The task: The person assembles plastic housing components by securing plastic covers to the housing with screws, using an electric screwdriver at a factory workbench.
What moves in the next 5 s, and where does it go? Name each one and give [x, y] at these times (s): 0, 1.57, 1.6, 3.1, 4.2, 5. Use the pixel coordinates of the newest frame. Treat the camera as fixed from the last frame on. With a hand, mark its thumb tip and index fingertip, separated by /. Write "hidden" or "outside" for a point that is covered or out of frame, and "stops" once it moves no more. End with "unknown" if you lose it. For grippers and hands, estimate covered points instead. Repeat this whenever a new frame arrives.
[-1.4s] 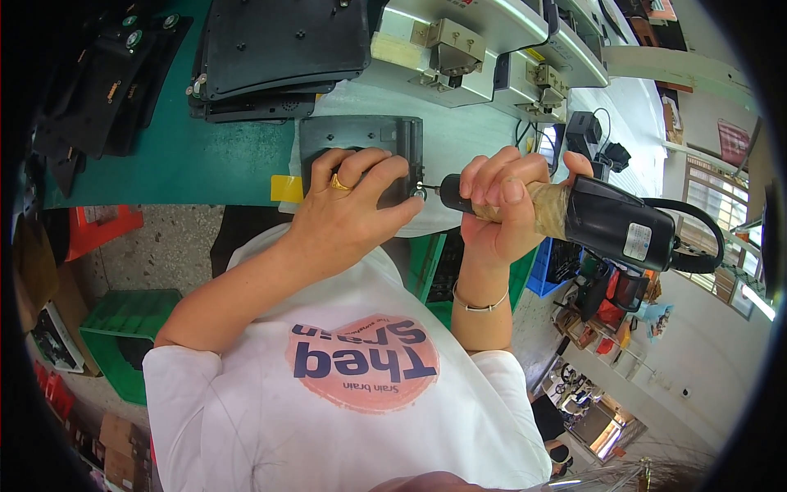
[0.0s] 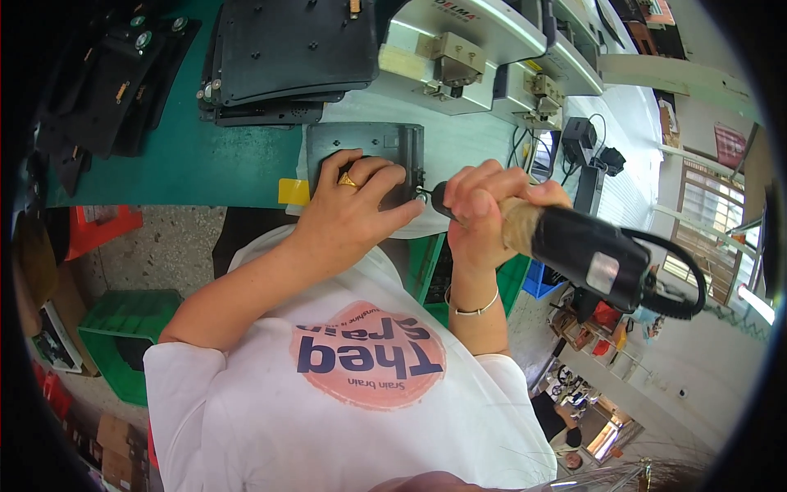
black electric screwdriver with taped grip: [547, 236] [601, 106] [600, 125] [540, 253] [561, 217] [536, 227]
left hand: [391, 222]/[410, 210] [388, 222]/[404, 190] [388, 221]/[402, 188] [389, 226]/[412, 203] stops
right hand: [474, 199]/[539, 188] [519, 80]/[579, 33] [527, 98]/[585, 49] [470, 221]/[548, 190] [500, 183]/[565, 153] [453, 196]/[527, 168]

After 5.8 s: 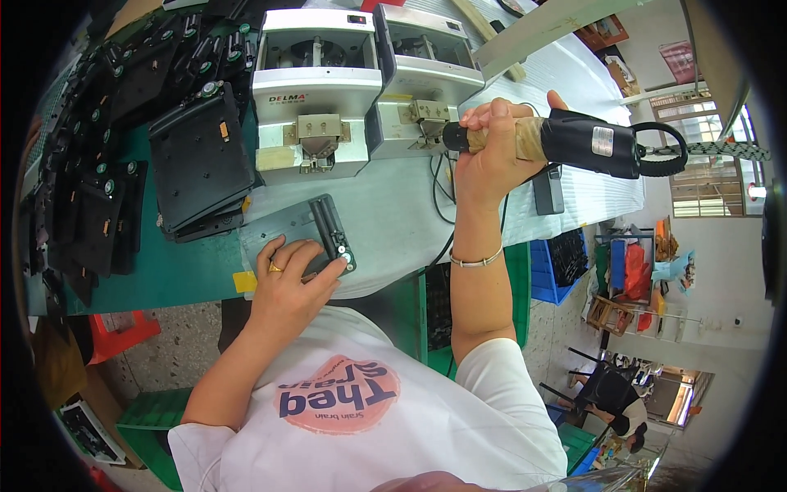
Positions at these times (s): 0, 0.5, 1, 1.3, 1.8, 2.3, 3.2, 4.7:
black electric screwdriver with taped grip: [546, 139] [549, 139] [528, 186] [476, 231] [457, 244] [426, 249] [362, 258] [571, 183]
left hand: [330, 286]/[341, 263] [331, 287]/[341, 265] [338, 279]/[331, 241] [336, 268]/[324, 247] [325, 276]/[321, 264] [310, 287]/[305, 269] [307, 290]/[309, 282] [316, 283]/[313, 275]
right hand: [496, 102]/[555, 91] [492, 106]/[549, 90] [503, 164]/[543, 117] [424, 229]/[493, 140] [396, 248]/[469, 148] [351, 257]/[411, 166] [297, 269]/[330, 188] [524, 141]/[577, 133]

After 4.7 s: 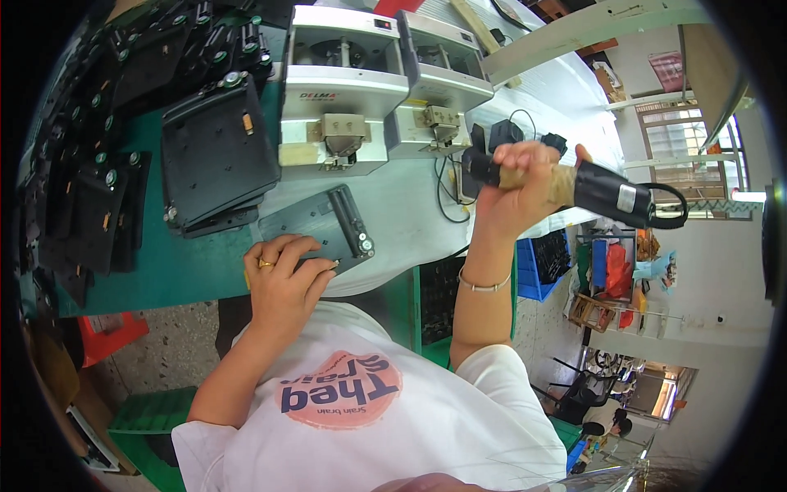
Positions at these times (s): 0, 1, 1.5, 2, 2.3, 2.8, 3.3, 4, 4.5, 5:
black electric screwdriver with taped grip: [571, 187] [548, 129] [534, 102] [442, 238] [411, 251] [391, 267] [384, 274] [393, 248] [393, 231] [515, 242]
black plastic housing panel: [314, 234] [318, 230] [315, 236] [310, 238] [304, 242] [301, 241] [294, 241] [295, 252] [306, 247] [324, 267]
left hand: [326, 277]/[324, 269] [321, 279]/[321, 266] [320, 286]/[318, 266] [323, 283]/[313, 241] [323, 283]/[313, 246] [324, 282]/[315, 245] [328, 284]/[316, 243] [326, 277]/[313, 239] [325, 267]/[316, 217] [334, 297]/[322, 237]

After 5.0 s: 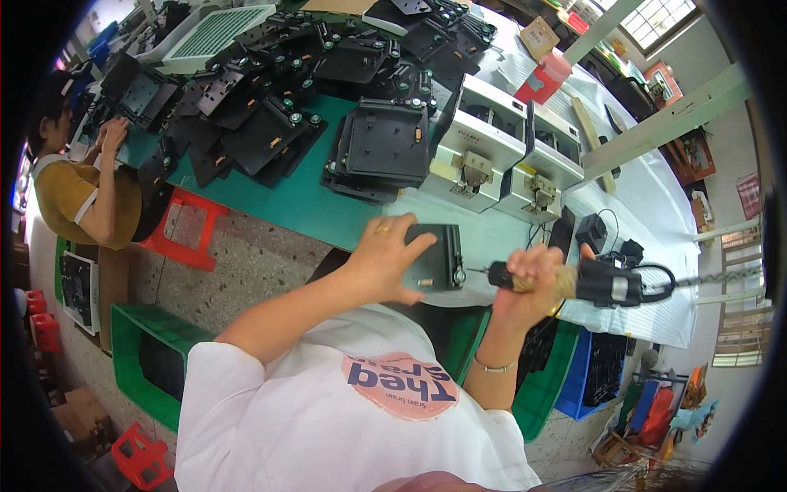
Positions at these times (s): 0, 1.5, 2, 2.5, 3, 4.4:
black electric screwdriver with taped grip: [572, 282] [556, 273] [545, 268] [553, 269] [555, 256] [561, 182]
black plastic housing panel: [425, 256] [386, 153] [385, 143] stops
black plastic housing panel: hidden hidden hidden [232, 80] [226, 88] [383, 273]
left hand: [415, 295]/[431, 240] [425, 151]/[423, 140] [394, 76]/[395, 49] [238, 95]/[210, 66] [227, 106]/[209, 70] [359, 323]/[380, 246]
right hand: [543, 259]/[579, 241] [523, 254]/[556, 244] [514, 249]/[548, 236] [524, 250]/[557, 236] [529, 238]/[559, 224] [520, 156]/[565, 142]

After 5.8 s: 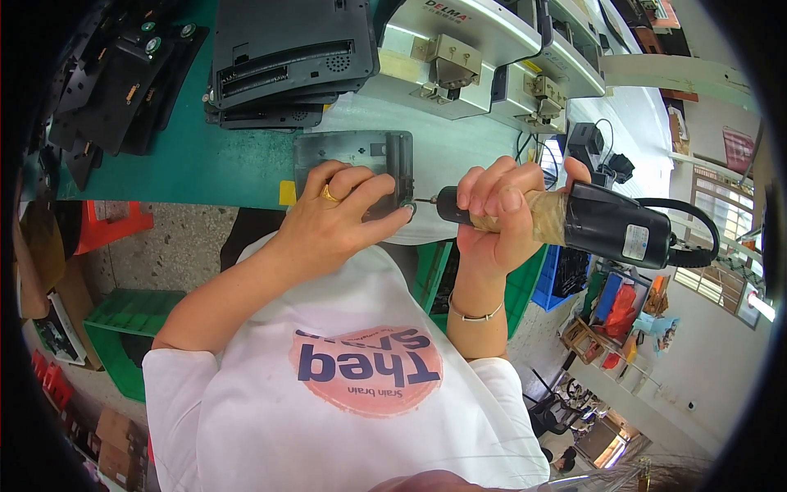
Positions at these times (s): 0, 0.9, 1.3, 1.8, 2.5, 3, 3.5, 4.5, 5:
black electric screwdriver with taped grip: [563, 218] [526, 218] [523, 221] [631, 149] [588, 54] [577, 229] [548, 231] [525, 247] [660, 204]
right hand: [507, 187]/[571, 148] [431, 190]/[525, 146] [436, 188]/[513, 173] [578, 87]/[645, 89] [483, 27]/outside [516, 209]/[584, 159] [477, 211]/[547, 167] [440, 211]/[516, 194] [643, 154]/[673, 165]

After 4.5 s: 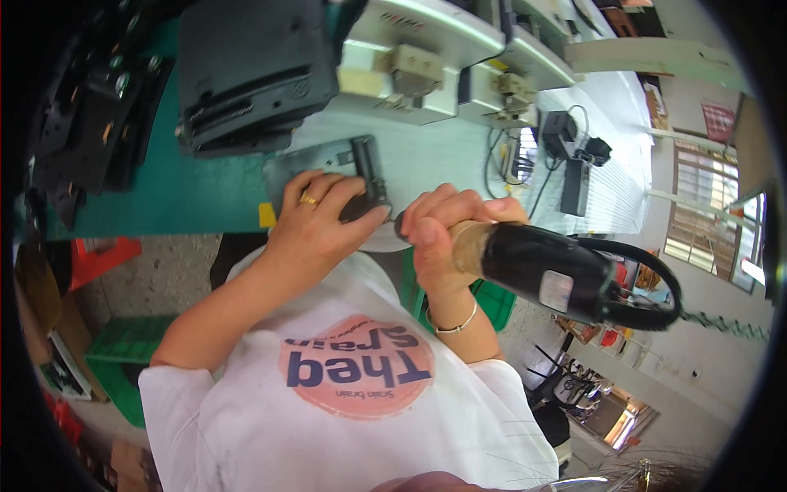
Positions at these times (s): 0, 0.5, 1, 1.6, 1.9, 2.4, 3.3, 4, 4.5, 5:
black electric screwdriver with taped grip: [498, 253] [638, 194] [618, 153] [620, 132] [574, 215] [479, 227] [465, 234] [447, 213] [438, 220] [617, 158]
black plastic housing panel: [327, 181] [327, 185] [327, 185] [324, 189] [329, 189] [325, 190] [325, 190] [325, 189] [324, 187] [345, 186]
left hand: [359, 234]/[379, 218] [341, 243]/[360, 191] [341, 240]/[361, 183] [325, 253]/[334, 204] [317, 254]/[323, 230] [321, 251]/[334, 231] [321, 247]/[335, 231] [330, 244]/[336, 223] [327, 249]/[330, 229] [339, 246]/[343, 224]
right hand: [413, 225]/[486, 201] [618, 146]/[650, 153] [592, 107]/[630, 114] [582, 99]/[613, 89] [534, 201]/[581, 151] [390, 222]/[457, 163] [375, 223]/[437, 173] [348, 213]/[417, 136] [353, 222]/[408, 165] [589, 111]/[632, 122]

